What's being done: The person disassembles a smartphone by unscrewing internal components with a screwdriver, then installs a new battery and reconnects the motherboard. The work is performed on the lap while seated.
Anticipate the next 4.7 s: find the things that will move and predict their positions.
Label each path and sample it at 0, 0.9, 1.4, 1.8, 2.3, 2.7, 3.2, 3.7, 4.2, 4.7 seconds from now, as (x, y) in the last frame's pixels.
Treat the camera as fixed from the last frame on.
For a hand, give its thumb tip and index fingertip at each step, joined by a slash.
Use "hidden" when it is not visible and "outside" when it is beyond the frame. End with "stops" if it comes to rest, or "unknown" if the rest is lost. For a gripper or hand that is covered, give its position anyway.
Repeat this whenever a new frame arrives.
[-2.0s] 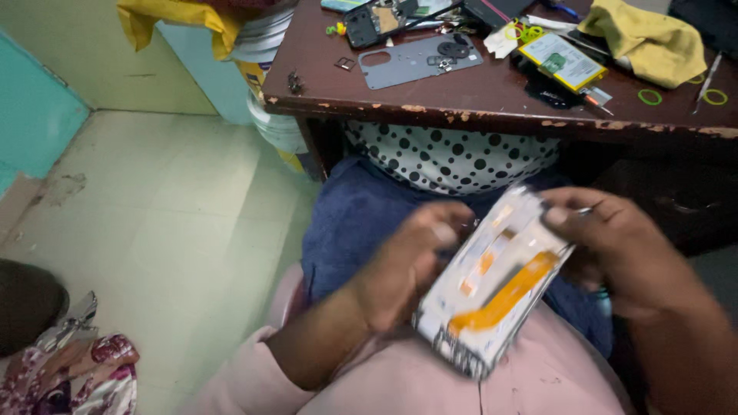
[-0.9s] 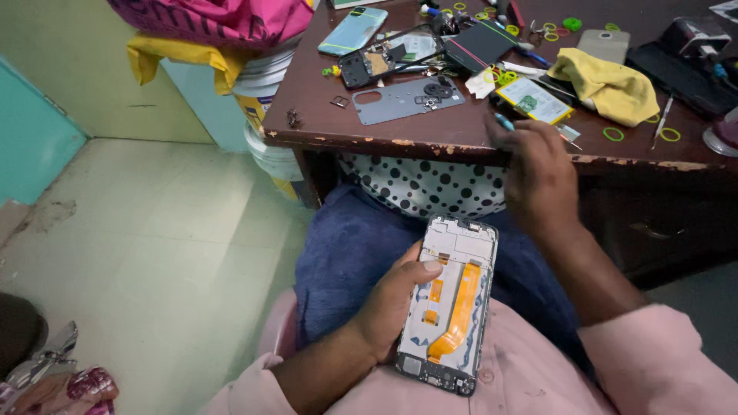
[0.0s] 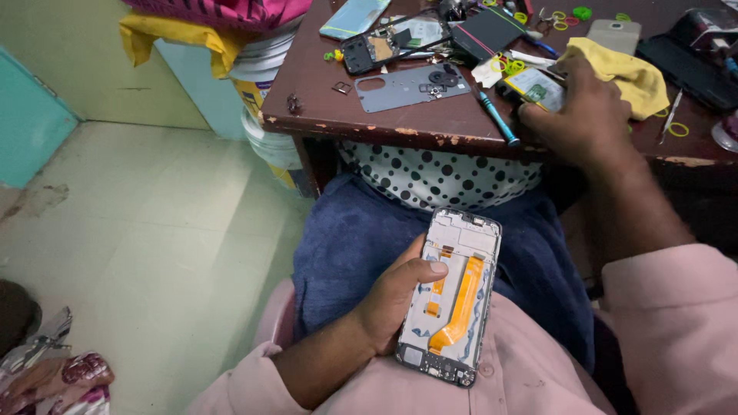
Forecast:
opened smartphone chassis: (449, 296) (443, 279) (441, 278) (450, 266) (458, 264) (450, 263) (456, 265) stops
yellow-edged phone battery: (536, 89) (564, 223) (518, 253) (612, 204) (570, 236) (496, 274) (468, 284) (467, 286) stops
left hand: (440, 267)/(466, 238) (427, 252)/(452, 226) (424, 253)/(445, 226) (429, 264)/(433, 217) (435, 285)/(451, 225) (439, 293)/(441, 223) (450, 289)/(447, 228) (455, 280)/(454, 237) (457, 279)/(455, 236) (455, 281)/(459, 240)
right hand: (528, 113)/(567, 58) (577, 211)/(555, 201) (546, 268)/(531, 246) (674, 222)/(639, 211) (610, 217)/(566, 207) (527, 272)/(517, 257) (494, 277)/(485, 255) (489, 285)/(493, 256) (491, 286)/(502, 254) (496, 268)/(484, 264)

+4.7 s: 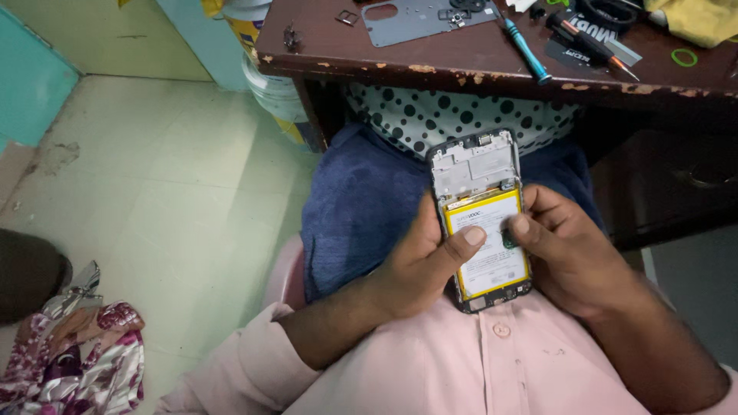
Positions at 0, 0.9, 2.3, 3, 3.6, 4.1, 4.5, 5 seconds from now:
yellow-edged phone battery: (488, 244) (469, 240) (476, 250) stops
left hand: (474, 235)/(479, 189) (478, 234)/(458, 178) (481, 243)/(475, 186) (484, 246)/(477, 194) (481, 243)/(472, 191) (483, 244)/(473, 188) stops
right hand: (519, 219)/(505, 216) (494, 261)/(477, 212) (527, 182)/(529, 145) (520, 167)/(536, 150) (511, 173)/(515, 149) (546, 171)/(557, 163) (524, 159)/(514, 153) (535, 165)/(528, 133)

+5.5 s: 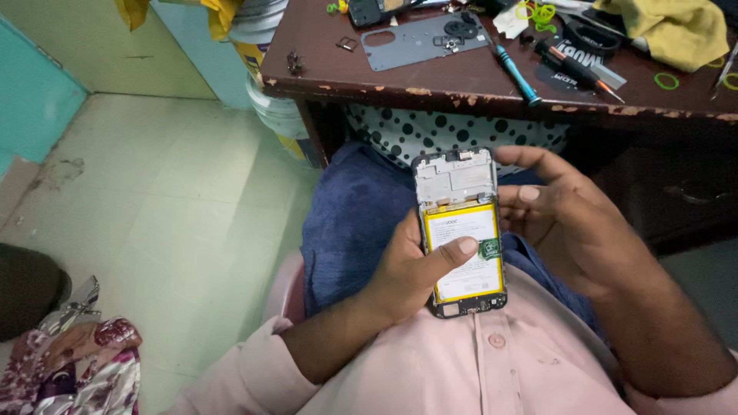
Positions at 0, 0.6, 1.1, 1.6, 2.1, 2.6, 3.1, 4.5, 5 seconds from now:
opened smartphone chassis: (460, 232) (454, 227) (455, 227) (443, 223) (413, 216) (398, 205) (386, 215) (522, 276) (518, 291)
yellow-edged phone battery: (464, 252) (457, 243) (459, 240) (445, 236) (416, 227) (401, 219) (389, 229) (521, 296) (514, 309)
motherboard with copper foil: (392, 3) (392, 3) (392, 3) (392, 3) (392, 3) outside hidden (684, 203) (556, 210)
left hand: (472, 247)/(479, 207) (463, 226)/(460, 193) (463, 225)/(463, 195) (449, 221)/(450, 188) (418, 212)/(423, 183) (402, 203)/(410, 178) (390, 214)/(398, 189) (527, 273)/(531, 231) (516, 290)/(518, 252)
right hand: (524, 191)/(501, 158) (553, 170)/(574, 130) (523, 173)/(573, 86) (516, 161)/(545, 103) (425, 3)/outside outside outside (707, 221)/(709, 152) (558, 248)/(594, 157)

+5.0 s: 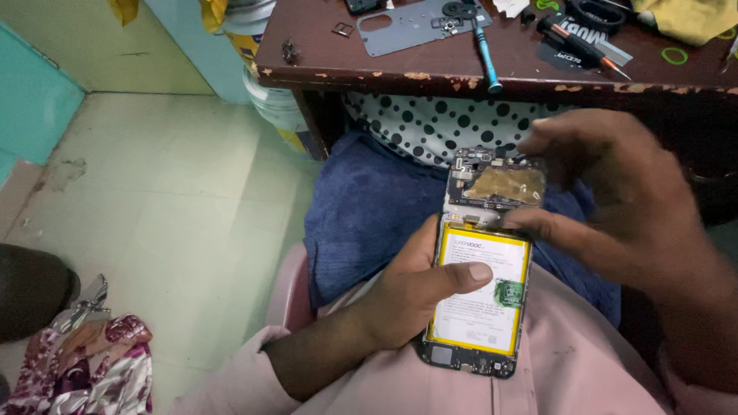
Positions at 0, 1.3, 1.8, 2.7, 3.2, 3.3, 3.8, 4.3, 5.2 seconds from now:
motherboard with copper foil: (499, 182) (503, 205) (501, 206) (491, 213) (485, 210) (485, 208) (488, 208) (485, 206) (474, 206)
left hand: (479, 269)/(486, 232) (480, 278)/(487, 238) (482, 277)/(486, 238) (481, 281)/(488, 240) (481, 278)/(492, 236) (482, 277)/(490, 233) (448, 213)/(479, 219) (452, 203)/(472, 223) (463, 222)/(436, 148)
right hand: (520, 225)/(548, 129) (553, 196)/(541, 181) (552, 196)/(539, 186) (536, 203)/(525, 192) (523, 218)/(529, 182) (519, 213)/(521, 177) (523, 220)/(528, 179) (528, 191)/(504, 198) (510, 256)/(495, 221)

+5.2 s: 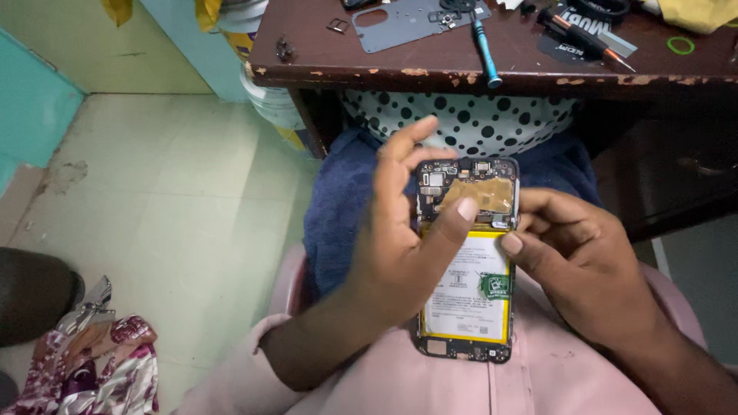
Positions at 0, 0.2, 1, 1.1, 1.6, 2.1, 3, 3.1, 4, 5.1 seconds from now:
opened smartphone chassis: (466, 261) (468, 261) (470, 261) (470, 261) (474, 257) (469, 275) (467, 281) stops
yellow-edged phone battery: (467, 286) (470, 288) (472, 293) (470, 293) (469, 288) (468, 305) (467, 310) stops
motherboard with copper foil: (468, 193) (474, 192) (479, 195) (478, 195) (479, 193) (474, 204) (472, 211) stops
left hand: (458, 209)/(429, 135) (475, 242)/(478, 209) (477, 239)/(467, 231) (477, 239)/(469, 228) (455, 231)/(421, 149) (413, 188)/(483, 166) (448, 211)/(488, 176) (446, 216)/(485, 176) (446, 224)/(477, 178) (436, 213)/(481, 182)
right hand: (508, 245)/(492, 209) (507, 249)/(494, 206) (513, 258)/(497, 208) (512, 257)/(496, 207) (515, 252)/(504, 197) (502, 251)/(503, 218) (505, 259)/(505, 227) (505, 258)/(516, 211) (491, 242)/(467, 219) (490, 240)/(468, 211)

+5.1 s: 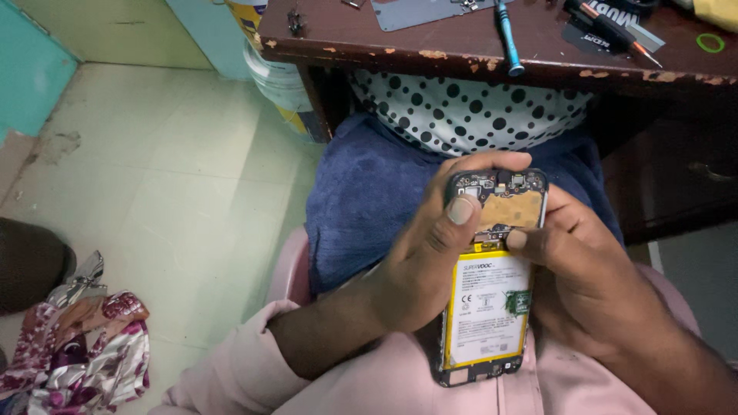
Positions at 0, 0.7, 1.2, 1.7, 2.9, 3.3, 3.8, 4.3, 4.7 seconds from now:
opened smartphone chassis: (490, 277) (506, 256) (505, 260) (503, 245) (500, 229) (506, 231) (514, 237) (510, 244) (479, 232)
yellow-edged phone battery: (488, 308) (494, 284) (498, 291) (496, 275) (494, 262) (499, 263) (503, 269) (501, 275) (480, 262)
motherboard with copper foil: (500, 205) (525, 189) (527, 193) (518, 177) (509, 176) (519, 177) (530, 187) (525, 194) (482, 173)
left hand: (465, 200)/(509, 171) (520, 271)/(508, 205) (516, 268)/(513, 203) (508, 250)/(508, 189) (496, 234)/(459, 143) (499, 230)/(458, 140) (506, 241)/(468, 151) (501, 245)/(472, 155) (479, 224)/(481, 189)
right hand: (511, 232)/(488, 201) (537, 224)/(527, 189) (537, 228)/(523, 199) (529, 221)/(517, 186) (528, 223)/(532, 188) (542, 213)/(535, 188) (535, 219)/(538, 199) (525, 225)/(521, 187) (494, 259)/(522, 173)

